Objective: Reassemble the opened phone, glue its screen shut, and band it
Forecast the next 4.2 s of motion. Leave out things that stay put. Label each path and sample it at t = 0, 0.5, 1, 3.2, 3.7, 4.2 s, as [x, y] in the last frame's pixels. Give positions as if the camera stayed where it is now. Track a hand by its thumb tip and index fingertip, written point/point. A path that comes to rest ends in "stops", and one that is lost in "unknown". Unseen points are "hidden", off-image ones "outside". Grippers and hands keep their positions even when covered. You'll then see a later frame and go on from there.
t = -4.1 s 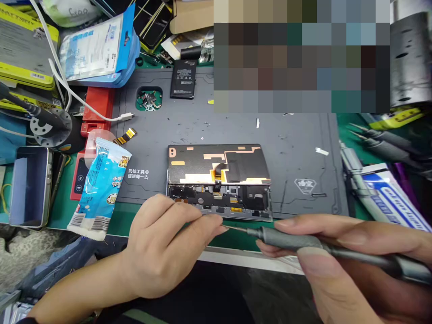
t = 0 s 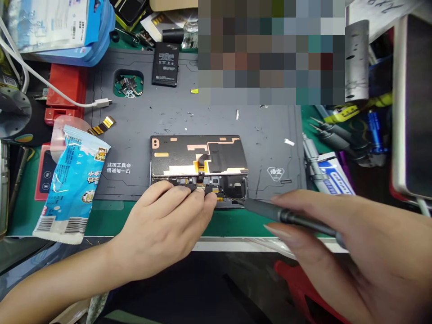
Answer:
left hand: [204, 210]/[215, 197] [199, 211]/[212, 197] [192, 215]/[207, 200] [199, 216]/[204, 213] [204, 217]/[206, 212] [195, 209]/[206, 197]

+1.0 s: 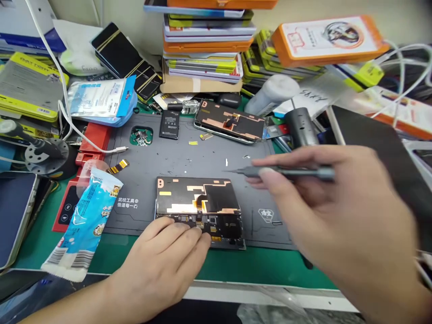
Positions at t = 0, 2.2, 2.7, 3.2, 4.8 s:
left hand: [196, 253]/[209, 239] [203, 256]/[207, 253] [208, 257]/[209, 252] [199, 248]/[208, 236] [200, 247]/[209, 231]

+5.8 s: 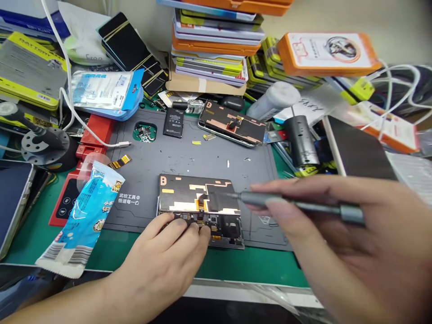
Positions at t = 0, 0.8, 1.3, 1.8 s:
gray precision screwdriver: [242, 201] [236, 165] [238, 166] [262, 250]
left hand: [194, 246]/[208, 229] [190, 256]/[202, 247] [187, 255]/[200, 249] [203, 247]/[198, 235]

